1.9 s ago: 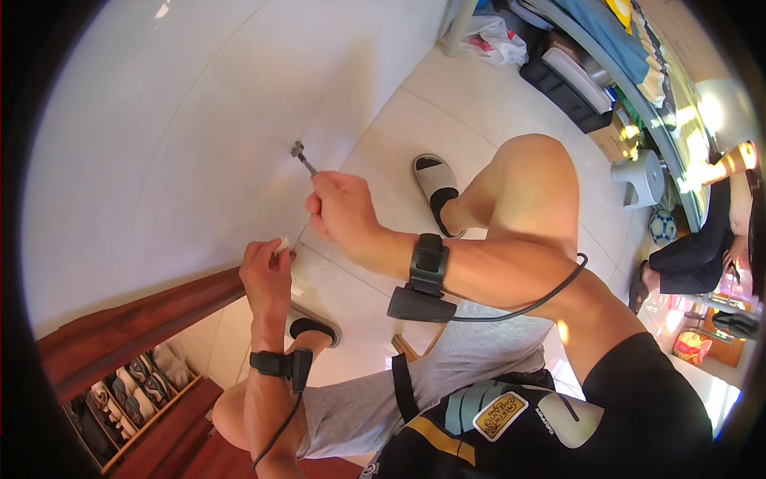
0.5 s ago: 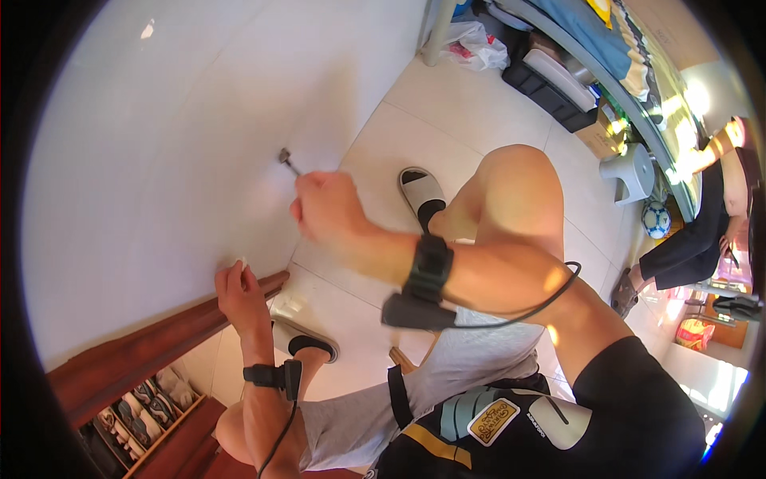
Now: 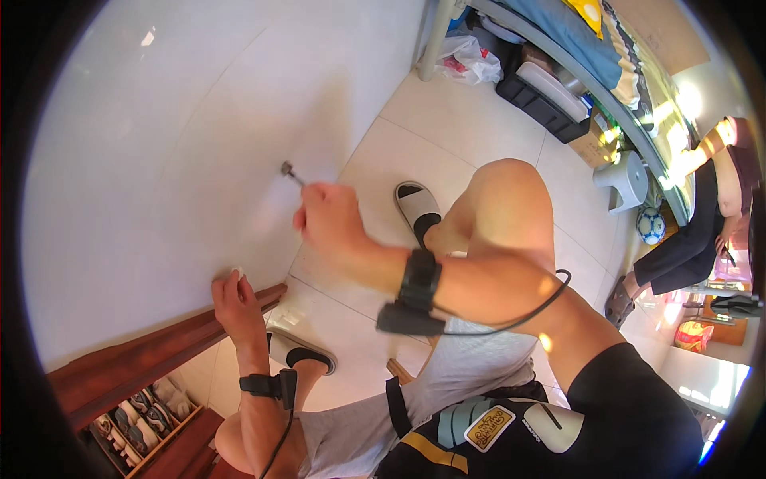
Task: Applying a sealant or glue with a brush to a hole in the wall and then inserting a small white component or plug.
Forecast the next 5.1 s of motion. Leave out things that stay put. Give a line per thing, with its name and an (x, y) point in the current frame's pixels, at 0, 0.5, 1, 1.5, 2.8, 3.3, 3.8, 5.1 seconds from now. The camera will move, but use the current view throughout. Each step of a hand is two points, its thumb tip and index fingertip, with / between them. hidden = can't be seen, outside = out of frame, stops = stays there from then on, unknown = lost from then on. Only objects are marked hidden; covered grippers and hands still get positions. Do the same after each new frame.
thin metal rod tool with rounded head: (298, 181) (320, 135) (349, 106) (338, 97) (225, 208) (224, 238) (239, 231) (276, 147)
small white piece: (238, 273) (239, 275) (247, 273) (258, 272) (244, 270) (178, 282) (199, 281) (224, 282)
left hand: (242, 279)/(236, 272) (242, 281)/(237, 274) (248, 279)/(243, 271) (259, 278)/(254, 271) (249, 275)/(241, 269) (190, 289)/(178, 287) (210, 288)/(199, 282) (228, 290)/(220, 282)
right hand: (303, 193)/(298, 214) (326, 145)/(320, 161) (343, 120)/(337, 131) (338, 106)/(340, 120) (281, 246)/(256, 206) (282, 261)/(251, 236) (276, 225)/(260, 210) (318, 134)/(299, 126)

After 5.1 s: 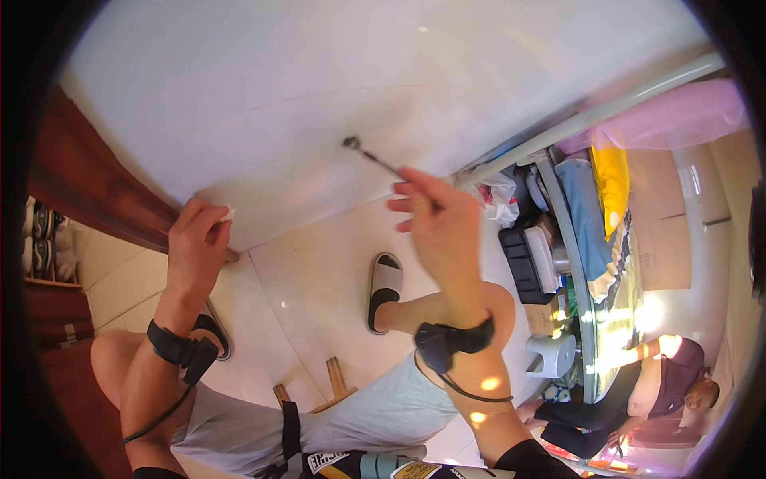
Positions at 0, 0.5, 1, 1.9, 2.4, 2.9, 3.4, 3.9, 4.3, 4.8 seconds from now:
thin metal rod tool with rounded head: (383, 164) (432, 143) (458, 139) (466, 141) (480, 125) (501, 131) (304, 189) (233, 224) (227, 231) (240, 216)
small white piece: (227, 213) (236, 231) (242, 231) (248, 238) (234, 229) (208, 190) (239, 231) hidden hidden hidden
left hand: (224, 223)/(225, 211) (230, 238)/(233, 226) (237, 241)/(240, 230) (242, 246)/(246, 234) (230, 235)/(232, 224) (205, 204)/(205, 190) (232, 241)/(237, 229) (291, 339)/(293, 334) stops
right hand: (421, 185)/(409, 166) (450, 175)/(438, 159) (475, 170)/(466, 155) (493, 160)/(483, 150) (501, 150)/(491, 141) (516, 146)/(507, 140) (320, 246)/(327, 212) (258, 283)/(250, 248) (260, 273)/(247, 240) (274, 270)/(260, 240)

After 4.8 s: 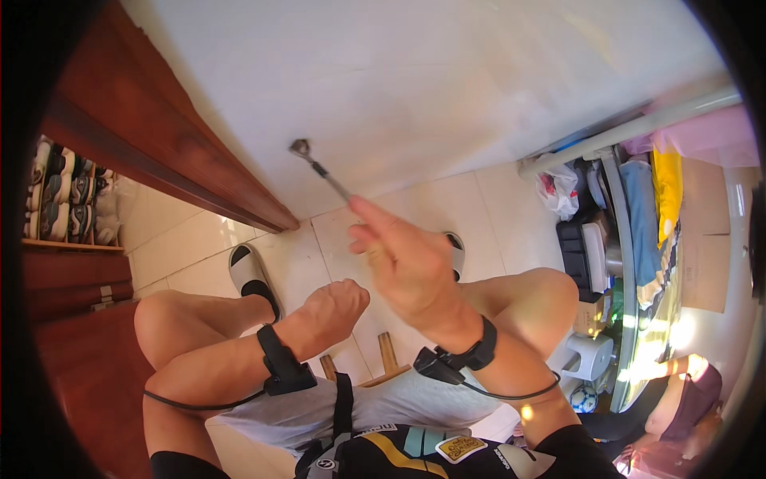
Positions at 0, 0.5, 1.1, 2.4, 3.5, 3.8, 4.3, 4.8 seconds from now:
thin metal rod tool with rounded head: (328, 178) (366, 175) (420, 164) (464, 147) (519, 140) (525, 137) stops
small white piece: hidden hidden hidden hidden (353, 279) (353, 276) (357, 280) (303, 177)
left hand: (348, 310)/(355, 302) (341, 309)/(344, 303) (338, 302)/(339, 302) (353, 302)/(358, 297) (350, 281)/(356, 275) (348, 281)/(354, 275) (348, 286)/(356, 280) (306, 192)/(309, 180)
right hand: (361, 238)/(350, 206) (399, 220)/(391, 192) (438, 188)/(436, 175) (469, 166)/(468, 158) (525, 149)/(516, 142) (531, 145)/(518, 138) (542, 152)/(525, 141) (557, 145)/(539, 138)

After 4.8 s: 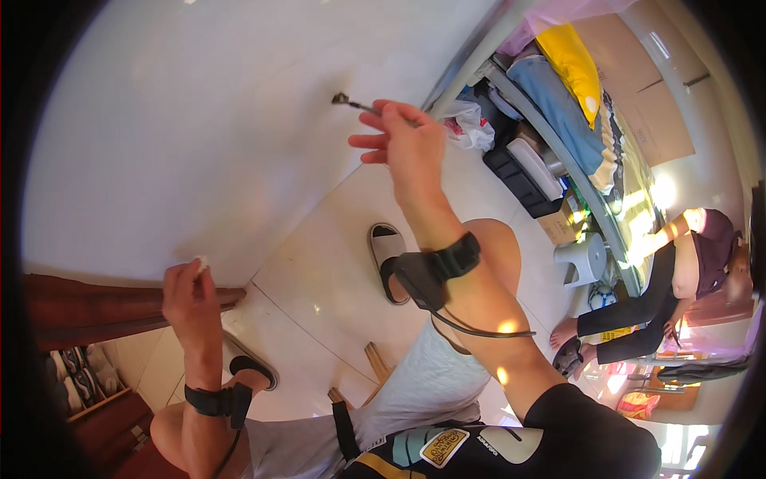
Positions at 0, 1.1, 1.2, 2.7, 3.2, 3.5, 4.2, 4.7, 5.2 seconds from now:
thin metal rod tool with rounded head: (363, 108) (401, 83) (402, 72) (211, 276) (234, 248) (239, 235) (277, 200) (265, 225) (226, 274)
small white piece: (201, 262) (196, 260) (195, 255) hidden hidden hidden (217, 254) (215, 252) hidden
left hand: (210, 272)/(205, 262) (188, 271)/(183, 258) (192, 268)/(186, 255) (308, 348)/(311, 342) (292, 344)/(290, 344) (259, 315)/(260, 313) (220, 265)/(218, 256) (217, 267)/(216, 257) (302, 329)/(306, 315)
right hand: (397, 99)/(380, 102) (407, 86)/(396, 83) (417, 83)/(405, 78) (245, 311)/(226, 286) (269, 272)/(250, 252) (271, 258)/(254, 243) (301, 231)/(281, 212) (286, 255)/(263, 239) (257, 297)/(241, 292)

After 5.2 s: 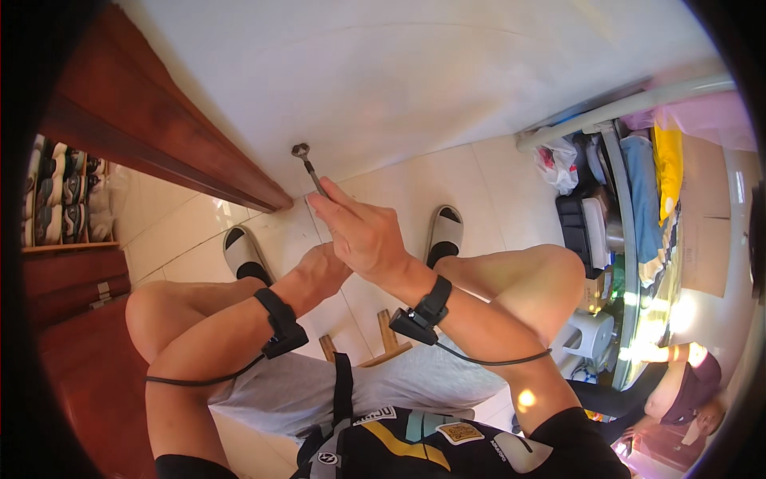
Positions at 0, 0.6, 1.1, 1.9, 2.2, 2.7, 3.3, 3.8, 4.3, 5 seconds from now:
thin metal rod tool with rounded head: (314, 176) (318, 172) (378, 146) (457, 133) (491, 120) (470, 132) (513, 115) (349, 171) (302, 186) (306, 185)
small white piece: hidden hidden hidden hidden (315, 165) (311, 169) (344, 192) (391, 224) hidden hidden
left hand: (341, 268)/(351, 256) (329, 255)/(335, 246) (300, 174)/(307, 157) (299, 175)/(302, 163) (310, 175)/(313, 165) (308, 177)/(311, 167) (302, 175)/(306, 163) (375, 248)/(391, 232) (409, 275)/(399, 262) (405, 280)/(396, 265)
right hand: (332, 215)/(321, 202) (344, 206)/(329, 193) (399, 179)/(385, 163) (478, 132)/(472, 125) (514, 130)/(513, 120) (495, 134)/(495, 125) (527, 128)/(528, 119) (357, 183)/(356, 172) (310, 205)/(305, 203) (323, 199)/(315, 202)

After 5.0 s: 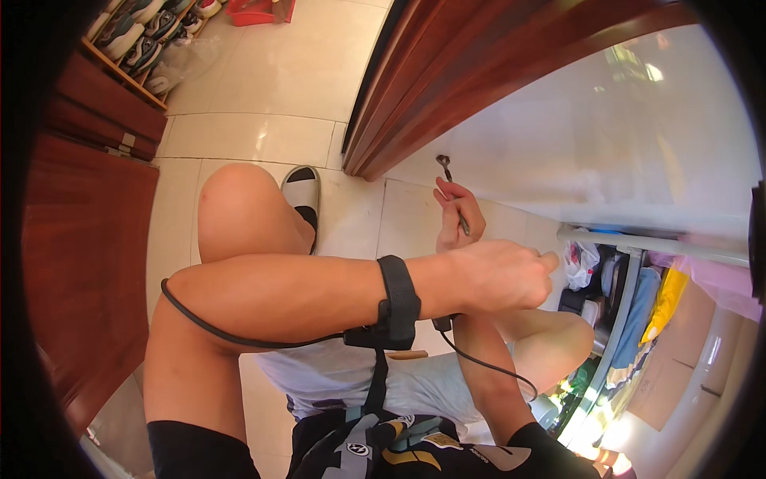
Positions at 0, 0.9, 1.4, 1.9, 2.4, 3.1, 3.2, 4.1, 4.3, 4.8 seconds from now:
thin metal rod tool with rounded head: (450, 181) (494, 180) (468, 179) (491, 171) (557, 189) (552, 187) (530, 188) (550, 181) (539, 190) (552, 186)
left hand: (513, 297)/(515, 283) (508, 282)/(514, 269) (514, 270)/(519, 259) (519, 258)/(520, 250) (531, 157)/(533, 159) (495, 140)/(500, 140) (494, 145)/(498, 144) (509, 184)/(511, 182) (517, 193)/(518, 190) (519, 166)/(517, 164)
right hand: (458, 201)/(448, 199) (527, 210)/(507, 192) (495, 198)/(476, 193) (531, 192)/(508, 193) (597, 222)/(574, 240) (601, 215)/(573, 230) (581, 208)/(555, 223) (594, 217)/(560, 218) (583, 225)/(547, 213) (591, 226)/(557, 225)

